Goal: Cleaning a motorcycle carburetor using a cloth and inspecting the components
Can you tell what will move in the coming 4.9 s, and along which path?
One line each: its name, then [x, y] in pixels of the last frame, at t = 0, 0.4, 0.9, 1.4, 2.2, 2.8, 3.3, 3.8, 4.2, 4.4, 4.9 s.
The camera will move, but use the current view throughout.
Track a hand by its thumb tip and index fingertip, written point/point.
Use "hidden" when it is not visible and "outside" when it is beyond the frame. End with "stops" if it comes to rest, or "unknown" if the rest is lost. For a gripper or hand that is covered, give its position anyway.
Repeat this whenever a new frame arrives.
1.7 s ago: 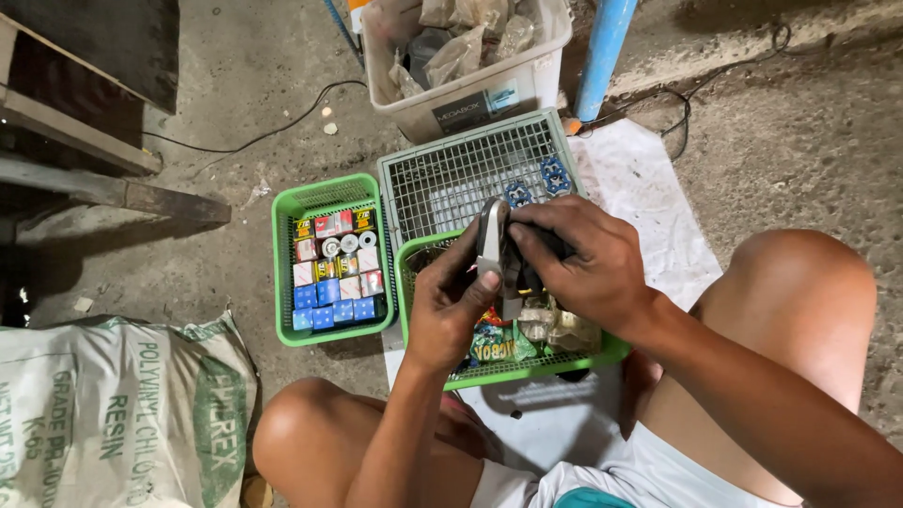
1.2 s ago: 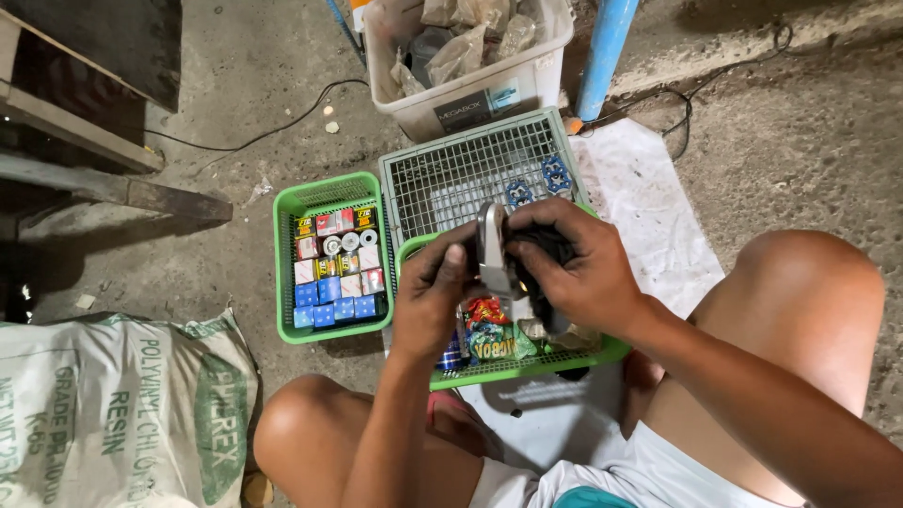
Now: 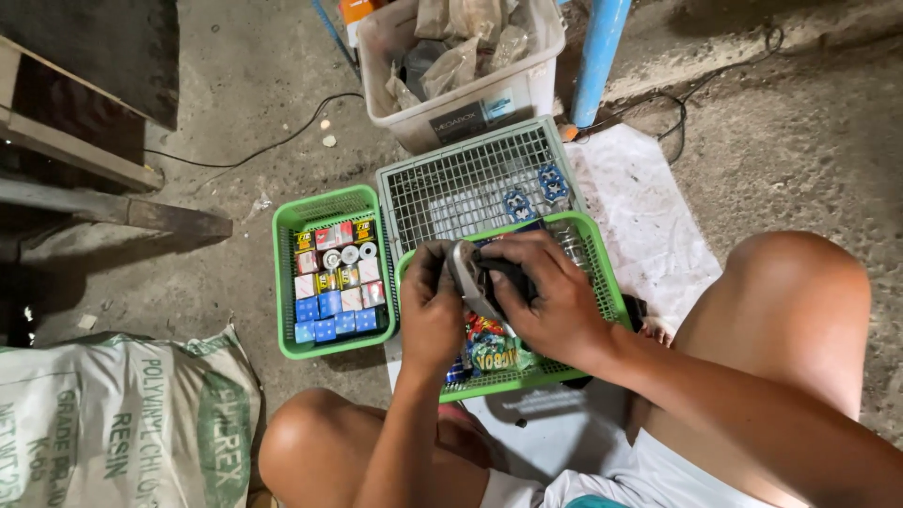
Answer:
black cloth: [508, 275] [518, 261] [530, 270] [509, 298] [522, 280] [526, 273] [548, 254] [563, 252] [560, 257] [553, 234] [549, 250]
silver and black metal footpeg: [470, 278] [478, 259] [480, 270] [468, 255] [479, 246] [498, 281] [491, 278] [509, 261] [503, 265] [505, 267] [483, 252]
left hand: [452, 259]/[470, 257] [473, 260]/[485, 243] [449, 256]/[480, 220] [466, 266]/[459, 212] [460, 253]/[472, 216] [477, 263]/[498, 219] [465, 255]/[502, 243] [520, 294]/[502, 232] [535, 305]/[483, 225] [536, 308]/[492, 237] [490, 279]/[461, 237]
right hand: [495, 271]/[485, 249] [507, 254]/[503, 236] [521, 252]/[518, 245] [495, 299]/[485, 289] [496, 276]/[507, 243] [519, 240]/[497, 227] [559, 175]/[526, 181] [558, 185]/[515, 185] [530, 235]/[542, 207] [525, 246]/[521, 194] [533, 212]/[538, 223]

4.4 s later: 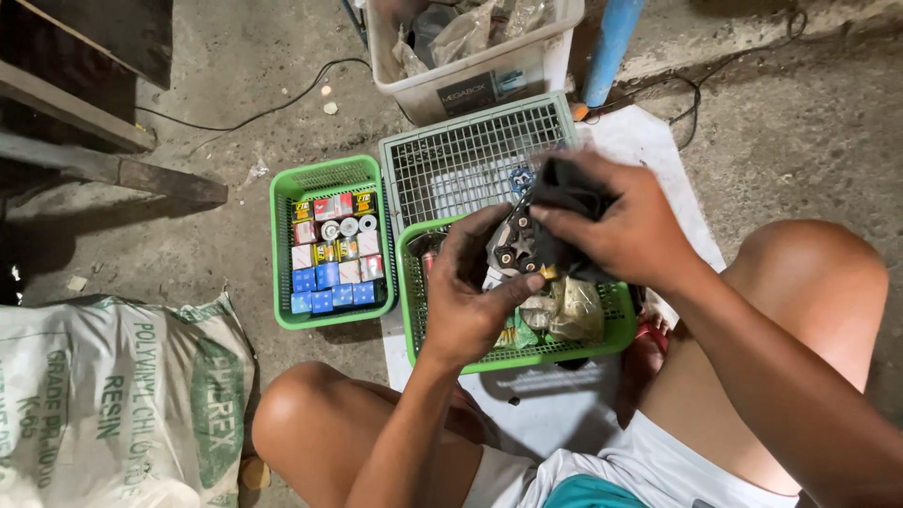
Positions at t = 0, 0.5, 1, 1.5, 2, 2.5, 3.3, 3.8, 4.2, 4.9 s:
black cloth: [569, 212] [563, 228] [549, 249] [523, 257] [511, 288] [514, 288] [516, 267] [524, 263] [504, 292] [500, 296]
silver and black metal footpeg: [516, 244] [494, 228] [483, 225] [481, 224] [464, 227] [472, 231] [483, 238] [488, 238] [453, 237] [453, 239]
left hand: [547, 288]/[504, 213] [501, 256]/[471, 212] [471, 238]/[462, 214] [477, 242]/[475, 216] [440, 237]/[460, 208] [446, 241]/[470, 203] [474, 258]/[496, 230] [476, 252]/[498, 226] [415, 227]/[447, 205] [414, 211]/[447, 201]
right hand: [539, 223]/[537, 168] [549, 187]/[553, 199] [536, 223]/[534, 176] [513, 230]/[517, 231] [504, 265]/[497, 246] [494, 253]/[516, 259] [501, 228]/[501, 247] [508, 206]/[504, 239] [477, 274]/[467, 246] [483, 271]/[472, 245]

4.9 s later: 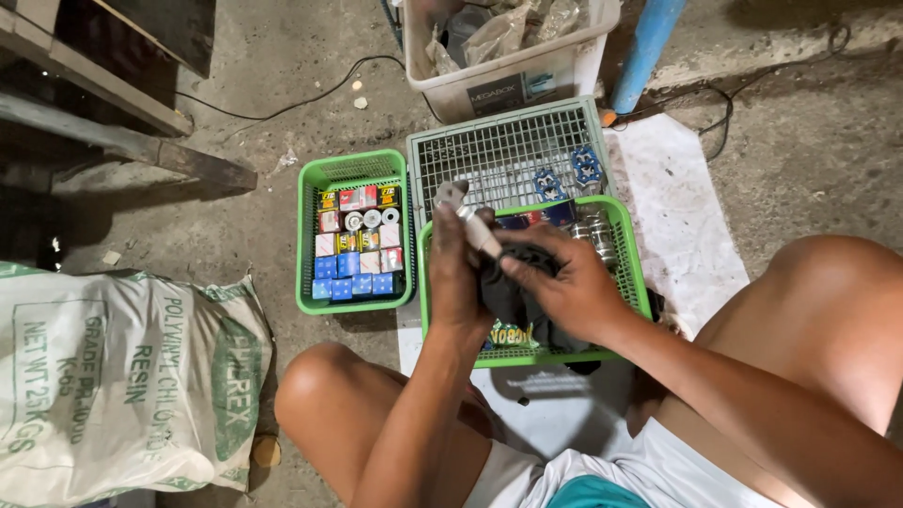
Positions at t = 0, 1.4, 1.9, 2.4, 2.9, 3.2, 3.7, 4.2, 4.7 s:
black cloth: [519, 289] [522, 306] [564, 256] [538, 264] [528, 283] [528, 280] [582, 160] [561, 179] [534, 163]
silver and black metal footpeg: [477, 230] [469, 247] [498, 216] [478, 235] [467, 260] [469, 257] [467, 223] stops
blue and silver metal footpeg: [586, 164] [586, 164] [586, 164] [586, 164] [586, 164] [586, 164] [569, 155] [559, 149] [526, 125]
left hand: [439, 201]/[471, 193] [430, 221]/[468, 190] [480, 222]/[467, 210] [487, 255]/[475, 241] [448, 268]/[446, 267] [460, 275]/[453, 269] [552, 182]/[549, 175] [553, 163]/[544, 175] [525, 145]/[519, 148]
right hand: [503, 264]/[494, 237] [495, 295]/[491, 261] [564, 203]/[559, 180] [521, 222]/[521, 205] [502, 254]/[501, 244] [507, 265]/[507, 248] [574, 119]/[583, 112] [567, 163]/[568, 172] [537, 139]/[540, 139]

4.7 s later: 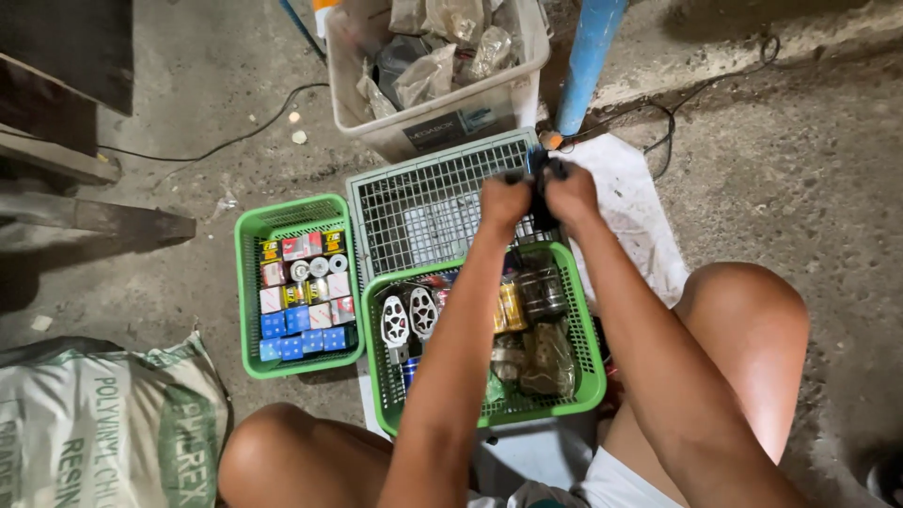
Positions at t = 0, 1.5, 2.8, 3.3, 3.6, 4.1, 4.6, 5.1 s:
black cloth: [545, 195] [532, 272] [544, 262] [537, 272] [542, 269] [543, 277] [546, 249] [538, 288]
blue and silver metal footpeg: [533, 164] [507, 338] [517, 327] [500, 334] [505, 339] [513, 347] [538, 360] [559, 375]
left hand: [534, 178]/[529, 179] [474, 273]/[515, 268] [492, 279]/[520, 251] [486, 279]/[521, 261] [527, 290]/[558, 275] [505, 292]/[532, 269] [524, 304]/[549, 263] [567, 323]/[560, 264]
right hand: [548, 171]/[551, 169] [530, 314]/[520, 280] [551, 299]/[528, 264] [545, 313]/[522, 286] [539, 314]/[525, 260] [554, 312]/[535, 257] [566, 290]/[544, 239] [582, 268]/[532, 271]

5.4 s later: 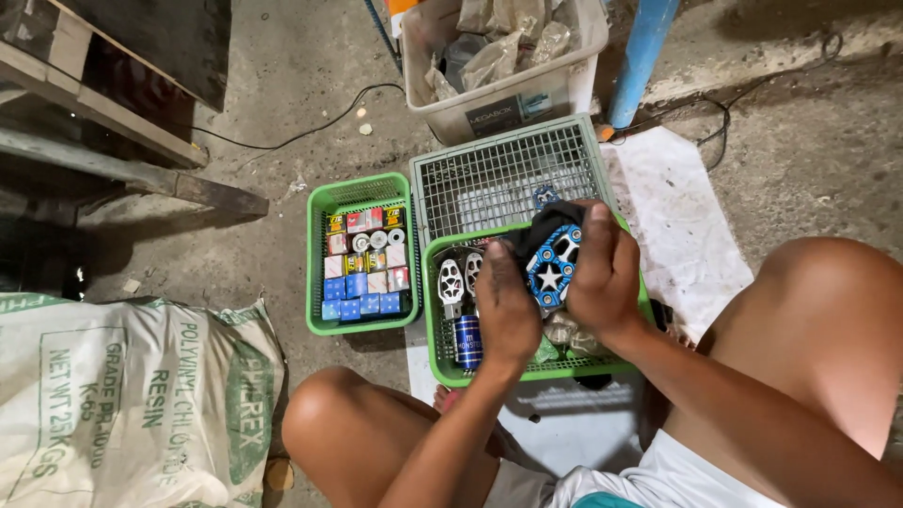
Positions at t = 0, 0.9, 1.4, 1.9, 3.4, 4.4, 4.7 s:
black cloth: [536, 233] [538, 218] [515, 212] [568, 291] [550, 278] [530, 278] [533, 283]
blue and silver metal footpeg: [553, 265] [533, 258] [515, 251] [536, 254] [498, 258] [488, 257] [474, 254]
left hand: [493, 246]/[541, 220] [487, 251]/[518, 259] [486, 246]/[523, 250] [508, 237]/[526, 255] [462, 227]/[497, 207] [467, 224]/[479, 207] [441, 218]/[475, 209]
right hand: [600, 209]/[543, 226] [564, 220]/[539, 222] [542, 238]/[519, 195] [563, 213]/[543, 262] [574, 191]/[556, 210] [527, 300]/[504, 286] [525, 299]/[489, 263]

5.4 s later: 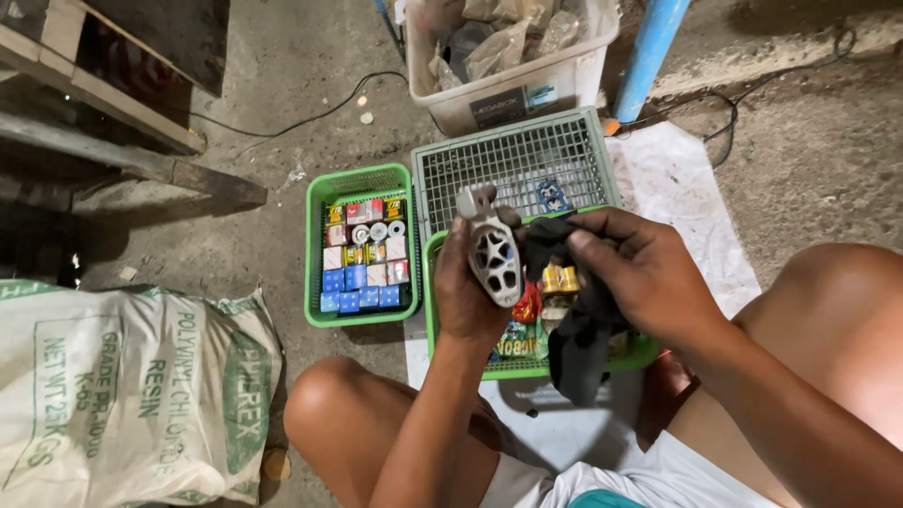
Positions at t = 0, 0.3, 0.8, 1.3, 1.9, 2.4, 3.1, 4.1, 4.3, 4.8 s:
black cloth: [576, 310] [571, 283] [512, 260] [592, 257] [541, 249] [546, 266] [533, 262] [546, 258] [540, 275] [529, 258]
blue and silver metal footpeg: [495, 258] [505, 257] [411, 243] [474, 250] [513, 265] [521, 251] [511, 262] [524, 261] [505, 258] [509, 263]
left hand: [458, 221]/[491, 192] [540, 253]/[515, 209] [416, 213]/[402, 199] [438, 215]/[464, 202] [488, 221]/[518, 196] [504, 221]/[525, 193] [487, 223]/[518, 198] [506, 227]/[529, 201] [471, 221]/[502, 192] [470, 221]/[513, 200]
right hand: [582, 242]/[563, 225] [569, 232]/[553, 216] [553, 304]/[549, 298] [560, 228]/[582, 194] [521, 258]/[522, 227] [527, 260]/[531, 253] [523, 272]/[527, 249] [527, 262]/[548, 257] [525, 292]/[542, 282] [526, 269]/[514, 235]

